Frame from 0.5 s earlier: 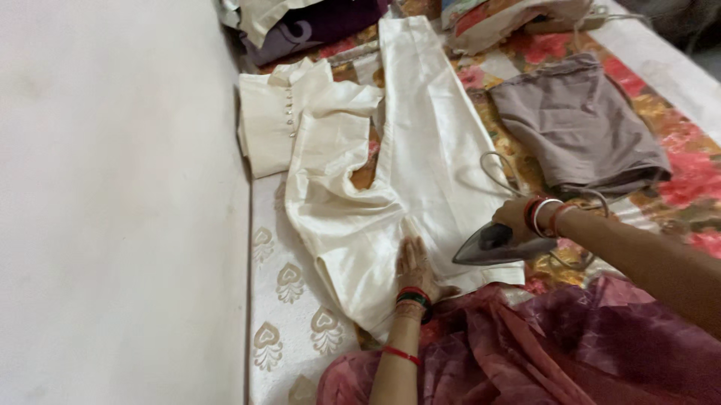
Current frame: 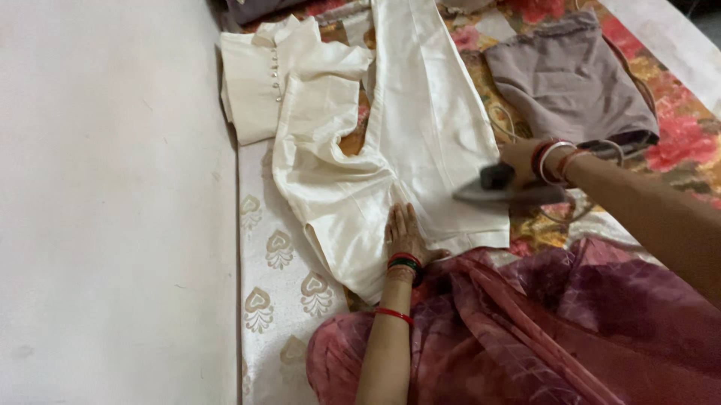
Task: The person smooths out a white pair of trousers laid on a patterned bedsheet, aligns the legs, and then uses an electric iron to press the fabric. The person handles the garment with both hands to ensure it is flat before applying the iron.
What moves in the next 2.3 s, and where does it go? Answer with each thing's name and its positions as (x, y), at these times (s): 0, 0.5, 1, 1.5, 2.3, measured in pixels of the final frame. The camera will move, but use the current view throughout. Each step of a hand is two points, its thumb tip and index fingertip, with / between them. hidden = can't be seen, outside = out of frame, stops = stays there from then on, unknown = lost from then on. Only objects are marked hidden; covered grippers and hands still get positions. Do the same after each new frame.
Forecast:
grey electric iron: (505, 188) (464, 207) (475, 176) (475, 128) (459, 120)
left hand: (450, 254)/(405, 202) (451, 242)/(406, 203) (458, 176)/(441, 153) (456, 176)/(438, 155) (445, 156)/(433, 144)
right hand: (513, 189)/(514, 174) (469, 210)/(481, 194) (474, 173)/(489, 157) (472, 126)/(491, 112) (456, 111)/(470, 105)

